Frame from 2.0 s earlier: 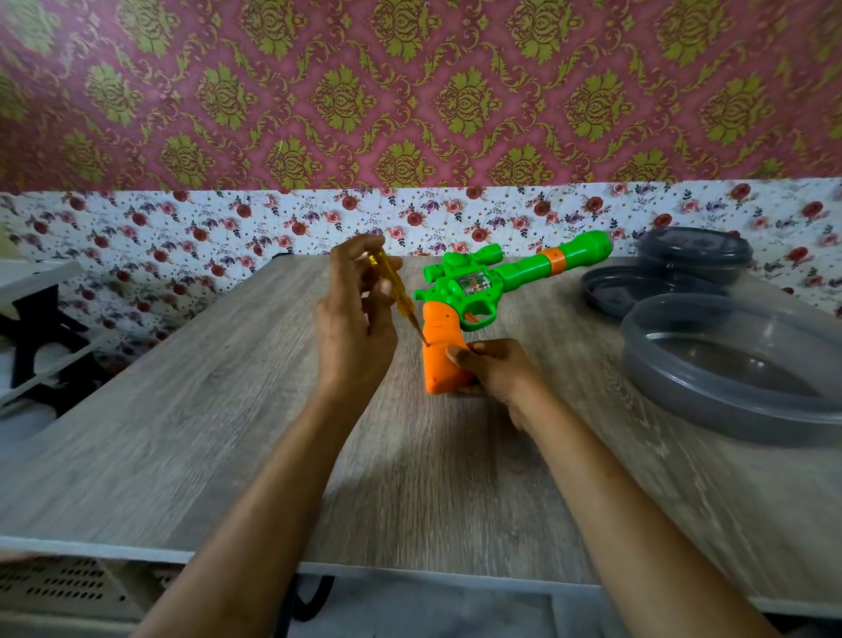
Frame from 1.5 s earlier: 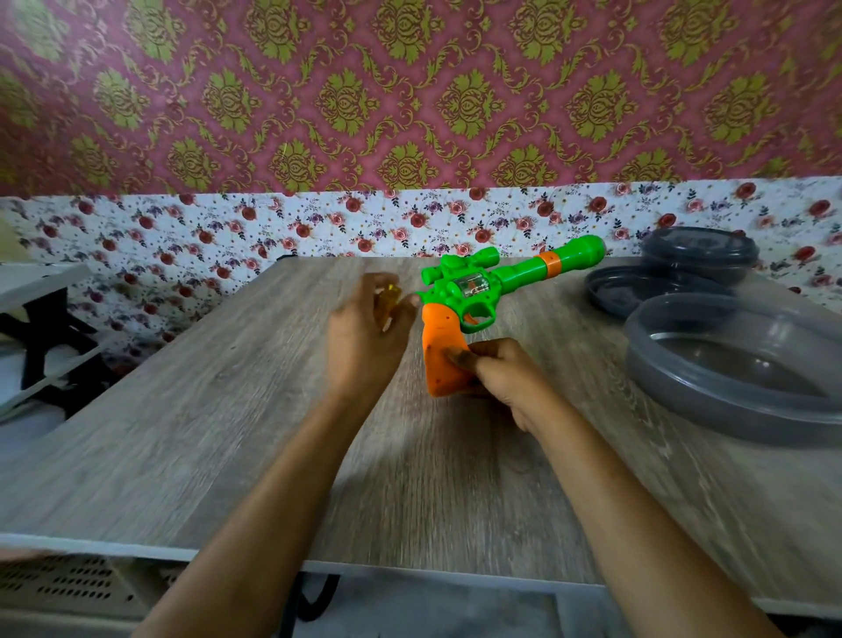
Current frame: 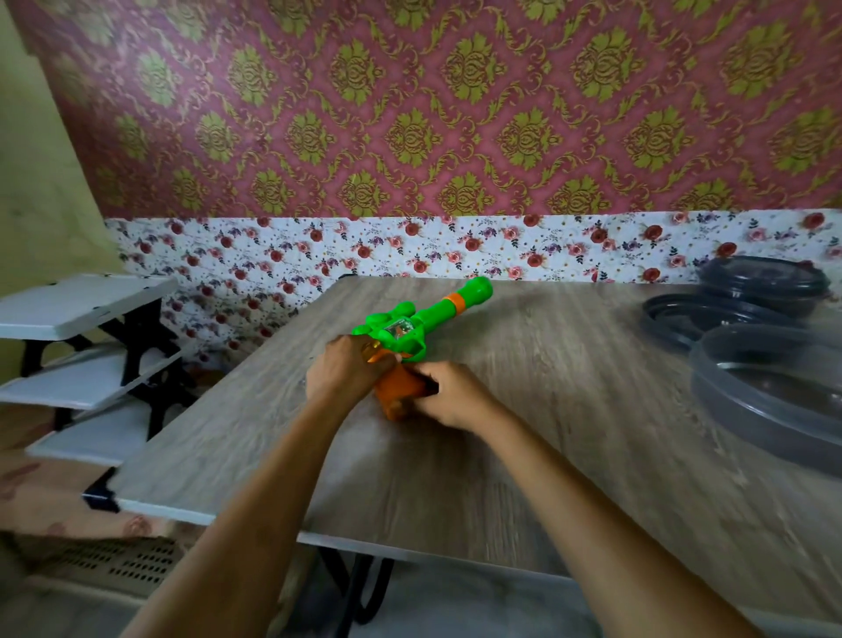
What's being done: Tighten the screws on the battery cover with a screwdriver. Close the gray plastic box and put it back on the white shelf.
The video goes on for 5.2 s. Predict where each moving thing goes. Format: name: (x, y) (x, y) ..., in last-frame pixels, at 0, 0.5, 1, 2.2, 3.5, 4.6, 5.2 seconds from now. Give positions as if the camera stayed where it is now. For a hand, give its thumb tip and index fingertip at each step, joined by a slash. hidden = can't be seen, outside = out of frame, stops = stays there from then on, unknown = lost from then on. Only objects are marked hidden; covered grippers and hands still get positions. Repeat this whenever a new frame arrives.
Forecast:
green and orange toy gun: (404, 330) (385, 332) stops
yellow screwdriver: (375, 354) (367, 339) (590, 336) (602, 227) (587, 322) (599, 362) (593, 365)
large gray plastic box: (779, 397) (779, 397) (779, 397) (706, 393) (696, 432) (704, 436) (701, 437)
large round gray lid: (710, 321) (710, 321) (710, 321) (629, 238) (692, 364) (701, 368) (698, 369)
left hand: (397, 351)/(379, 355) (377, 342)/(363, 348) (594, 342)/(579, 366) (623, 225)/(603, 232) (624, 330)/(597, 349) (644, 351)/(609, 387) (641, 353)/(606, 389)
right hand: (397, 403)/(399, 382) (433, 391)/(441, 362) (805, 365)/(810, 339) (790, 384)/(829, 361) (807, 365)/(794, 379) (799, 377)/(783, 389) (800, 384)/(794, 386)

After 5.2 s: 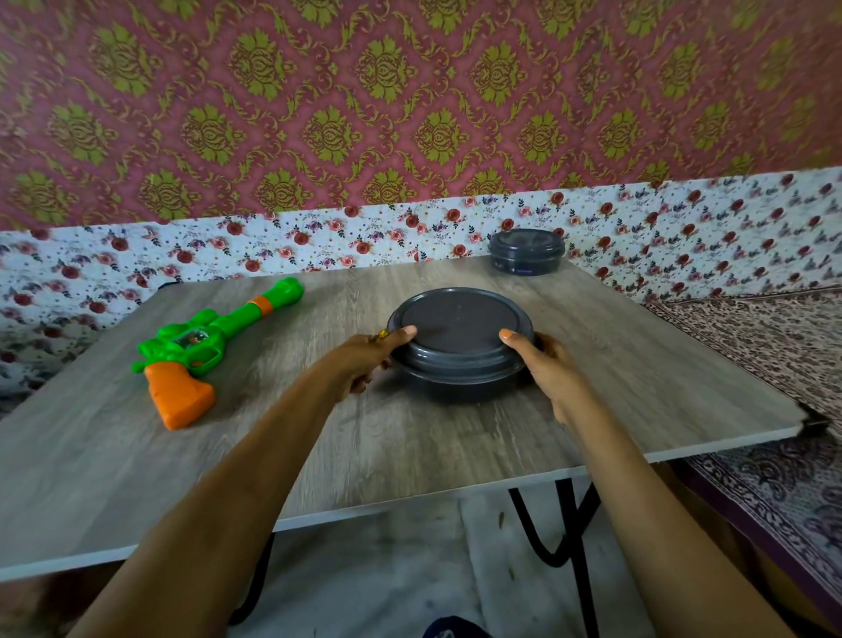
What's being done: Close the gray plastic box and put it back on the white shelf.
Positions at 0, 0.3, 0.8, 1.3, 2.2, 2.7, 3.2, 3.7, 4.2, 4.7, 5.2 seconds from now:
yellow screwdriver: (380, 338) (378, 354) (361, 332) (355, 302) (388, 256) (384, 267) (317, 257) (54, 272) outside outside outside
large gray plastic box: (459, 378) (458, 373) (424, 339) (406, 296) (435, 251) (426, 262) (369, 249) (132, 257) outside outside outside
large round gray lid: (459, 326) (458, 324) (423, 291) (405, 260) (434, 228) (427, 242) (368, 225) (133, 221) outside outside outside
small gray lidded container: (526, 250) (526, 250) (526, 250) (526, 250) (526, 250) (524, 247) (471, 228) (292, 226) (129, 239) outside outside
left hand: (410, 322)/(397, 355) (422, 310)/(405, 338) (391, 291)/(383, 306) (375, 263)/(371, 275) (404, 234)/(401, 232) (399, 241)/(394, 250) (332, 228)/(331, 232) (77, 224)/(82, 234) outside outside outside
right hand: (503, 327)/(513, 328) (493, 325)/(504, 335) (459, 296)/(467, 299) (444, 257)/(445, 262) (521, 242)/(522, 257) (534, 235)/(545, 262) (482, 221)/(489, 234) (294, 215)/(301, 232) (132, 221)/(146, 237) outside outside

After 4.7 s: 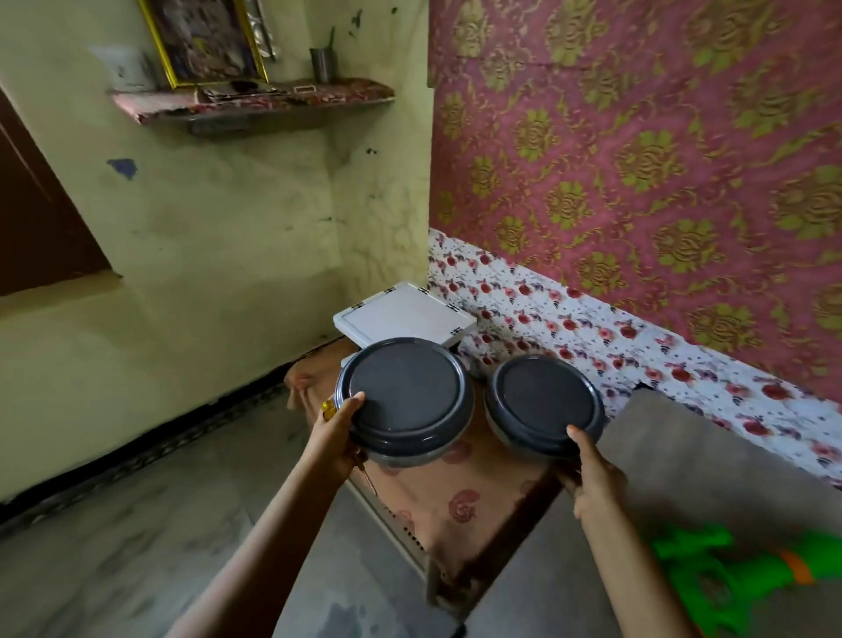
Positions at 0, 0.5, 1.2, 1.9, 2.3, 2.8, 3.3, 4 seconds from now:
yellow screwdriver: (330, 414) (245, 340) (280, 303) (271, 299) (250, 356) (336, 350) (349, 347) (331, 350)
large gray plastic box: (407, 445) (297, 367) (318, 322) (293, 326) (268, 371) (342, 383) (369, 376) (368, 366)
large round gray lid: (405, 391) (301, 325) (325, 293) (306, 299) (285, 345) (353, 363) (371, 366) (365, 356)
small gray lidded container: (545, 405) (430, 348) (412, 308) stops
left hand: (365, 393)/(361, 395) (277, 329)/(277, 332) (304, 297)/(306, 297) (291, 298)/(299, 297) (279, 342)/(281, 347) (350, 345)/(337, 361) (361, 351)/(357, 353) (338, 350)/(337, 357)
right hand: (561, 426)/(562, 450) (429, 356)/(446, 374) (416, 310)/(419, 322) (371, 321)/(369, 327) (311, 375)/(310, 370) (381, 391)/(372, 397) (401, 380)/(409, 379) (376, 387)/(378, 392)

